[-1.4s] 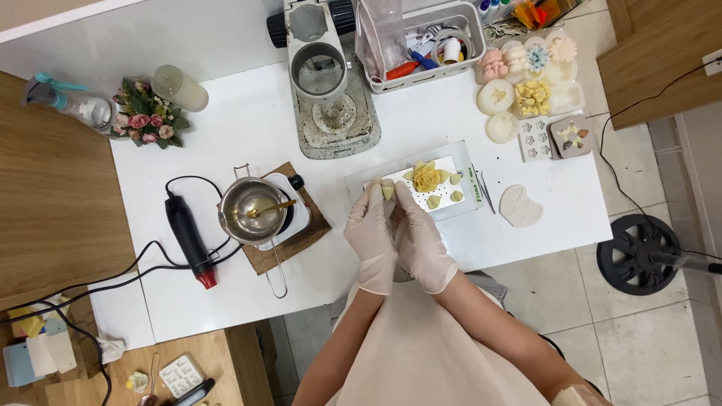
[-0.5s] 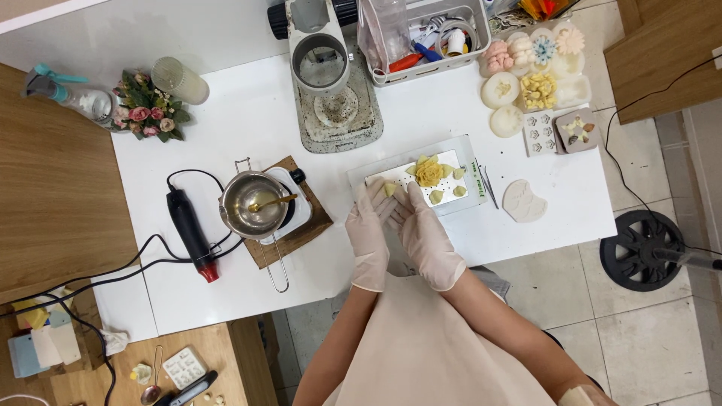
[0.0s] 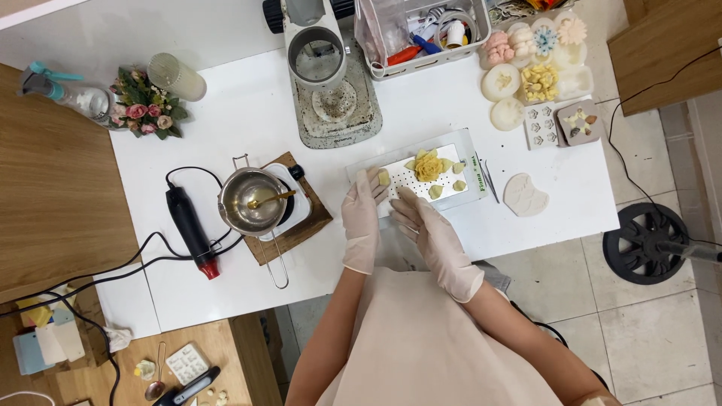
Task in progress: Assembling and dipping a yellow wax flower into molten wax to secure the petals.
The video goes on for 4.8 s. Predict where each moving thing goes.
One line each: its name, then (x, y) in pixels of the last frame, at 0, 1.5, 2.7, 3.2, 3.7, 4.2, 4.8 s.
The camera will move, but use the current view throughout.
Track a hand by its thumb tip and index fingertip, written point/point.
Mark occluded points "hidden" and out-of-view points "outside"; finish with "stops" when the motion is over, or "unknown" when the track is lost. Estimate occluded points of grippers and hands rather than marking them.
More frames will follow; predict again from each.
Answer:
left hand: (360, 174)/(377, 170) (361, 183)/(349, 171) (374, 259)/(357, 247) (376, 255)/(360, 243) (358, 246)/(348, 231) (345, 228)/(335, 214) (349, 341)/(363, 280)
right hand: (422, 199)/(400, 192) (447, 231)/(426, 227) (463, 161)/(469, 161) (475, 152)/(470, 162) (477, 156)/(471, 164) (492, 180)/(482, 182) (484, 166)/(488, 155)

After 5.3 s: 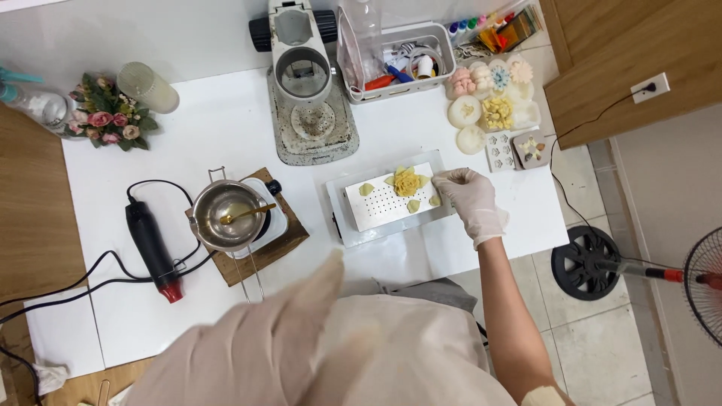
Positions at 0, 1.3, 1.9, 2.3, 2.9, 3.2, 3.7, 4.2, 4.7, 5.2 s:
gold spoon: (245, 214) (245, 214) (245, 214) (245, 214) (245, 214) (255, 212) (242, 205) (253, 199) (255, 216) (257, 217)
steel melting pot with wire handle: (229, 215) (229, 215) (229, 215) (229, 215) (229, 215) (229, 215) (232, 214) (237, 214) (245, 211) (259, 208)
pale green wax leaf: (434, 180) (247, 232) (229, 245) (229, 248) (217, 248) (211, 257) (247, 267) (247, 268) (257, 262) (270, 259)
left hand: (296, 338)/(313, 276) (240, 237)/(248, 223) (227, 246)/(231, 237) (224, 248)/(237, 247) (218, 250)/(231, 256) (206, 259)/(219, 260) (245, 265)/(257, 272) (243, 264)/(254, 274) (258, 259)/(266, 268) (272, 258)/(280, 261)
right hand: (437, 180)/(440, 180) (257, 244)/(262, 223) (235, 233)/(234, 232) (234, 231)/(234, 227) (236, 224)/(240, 215) (266, 205)/(277, 196) (248, 193)/(247, 194) (270, 185)/(266, 186) (271, 205)/(269, 206) (281, 201)/(275, 204)

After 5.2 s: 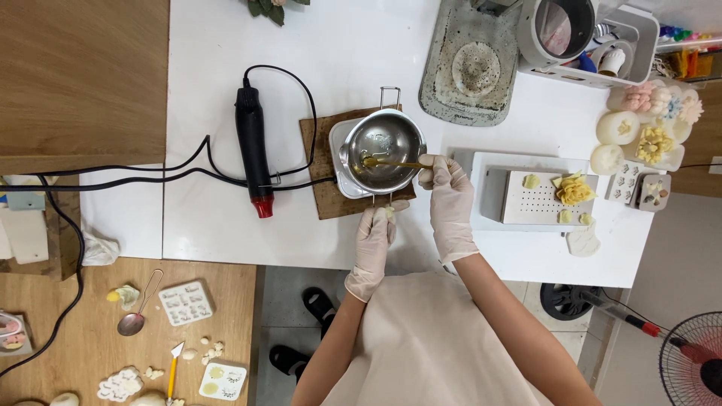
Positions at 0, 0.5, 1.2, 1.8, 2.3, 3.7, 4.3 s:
yellow wax flower: (573, 189) (573, 189) (573, 189) (573, 189) (573, 189) (573, 189) (576, 174)
gold spoon: (394, 164) (401, 165) (407, 157) (397, 150) (393, 144) (348, 148) (348, 148)
pale green wax leaf: (388, 213) (392, 218) (361, 202) (366, 167) (368, 159) (362, 165) (363, 169)
left hand: (383, 211)/(391, 217) (384, 219)/(392, 223) (359, 206)/(348, 200) (368, 163)/(371, 178) (368, 158)/(371, 172) (357, 161)/(361, 181) (353, 166)/(361, 181)
right hand: (438, 161)/(425, 160) (450, 160)/(434, 165) (478, 151)/(458, 156) (475, 143)/(452, 150) (464, 143)/(448, 144) (590, 193)/(599, 137) (574, 202)/(563, 159)

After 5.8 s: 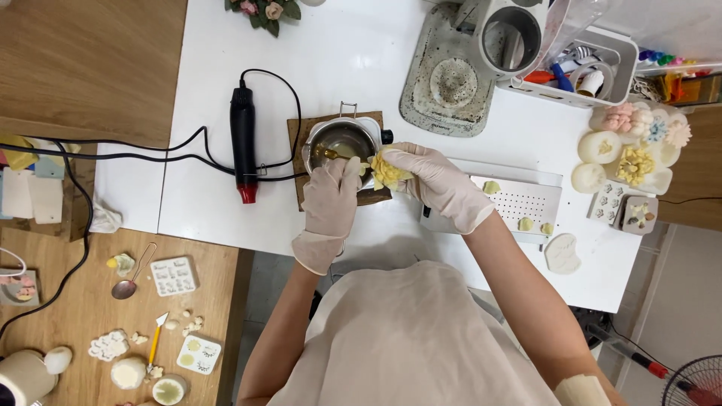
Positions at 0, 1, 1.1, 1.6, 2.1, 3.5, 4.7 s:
yellow wax flower: (388, 170) (378, 175) (379, 174) (380, 175) (378, 169) (380, 150) (390, 150)
pale green wax leaf: (363, 167) (364, 181) (365, 181) (365, 182) (364, 175) hidden hidden
left hand: (355, 166)/(351, 173) (355, 172)/(352, 165) (354, 173)/(353, 165) (352, 169)/(347, 168) (342, 154)/(349, 171) (359, 164)/(360, 142) (370, 163)/(378, 148)
right hand: (390, 153)/(382, 151) (376, 155)/(373, 153) (377, 156)/(372, 153) (377, 158)/(371, 152) (380, 150)/(374, 146) (389, 135)/(382, 126) (409, 138)/(400, 126)

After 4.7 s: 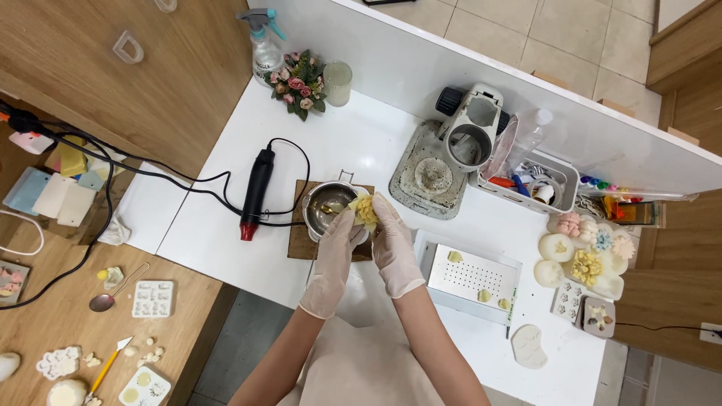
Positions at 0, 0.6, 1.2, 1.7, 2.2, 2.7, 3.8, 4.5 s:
yellow wax flower: (365, 210) (362, 218) (362, 221) (363, 225) (366, 225) (356, 218) (349, 212) (496, 252)
left hand: (347, 215)/(357, 207) (339, 216)/(354, 205) (330, 210)/(357, 200) (331, 212)/(354, 208) (325, 205)/(344, 203) (313, 197)/(337, 194) (327, 195)/(330, 184) (325, 196)/(329, 189)
right hand: (380, 201)/(376, 193) (376, 208)/(373, 202) (377, 208)/(371, 203) (378, 212)/(372, 208) (378, 211)/(370, 209) (368, 202)/(360, 200) (352, 193)/(341, 189) (510, 241)/(509, 231)

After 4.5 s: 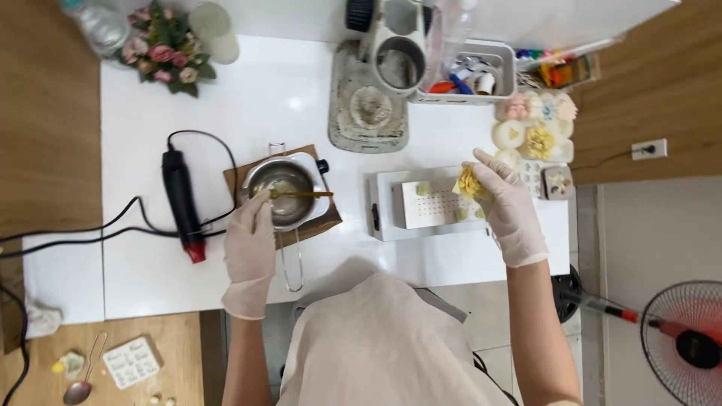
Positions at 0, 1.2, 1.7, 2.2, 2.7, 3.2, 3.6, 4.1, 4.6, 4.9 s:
gold spoon: (300, 194) (300, 194) (300, 194) (300, 194) (300, 194) (300, 194) (300, 194) (300, 194) (288, 202) (276, 199)
pale green wax leaf: (479, 212) (479, 212) (479, 212) (477, 206) (438, 247) (348, 265) (306, 253) (255, 275) (308, 271) (306, 272)
left hand: (269, 206)/(270, 193) (326, 234)/(322, 218) (321, 234)/(319, 217) (326, 231)/(322, 215) (363, 242)/(368, 231) (321, 253)/(338, 252) (291, 247)/(305, 243) (244, 258)/(262, 262) (292, 253)/(318, 261) (278, 248)/(316, 263)
right hand: (480, 168)/(474, 154) (480, 173)/(482, 161) (524, 179)/(513, 178) (482, 207)/(485, 198) (443, 252)/(445, 231) (354, 277)/(326, 257) (313, 261)/(288, 240) (319, 212)/(333, 183) (310, 199)/(312, 195) (293, 188)/(289, 184)

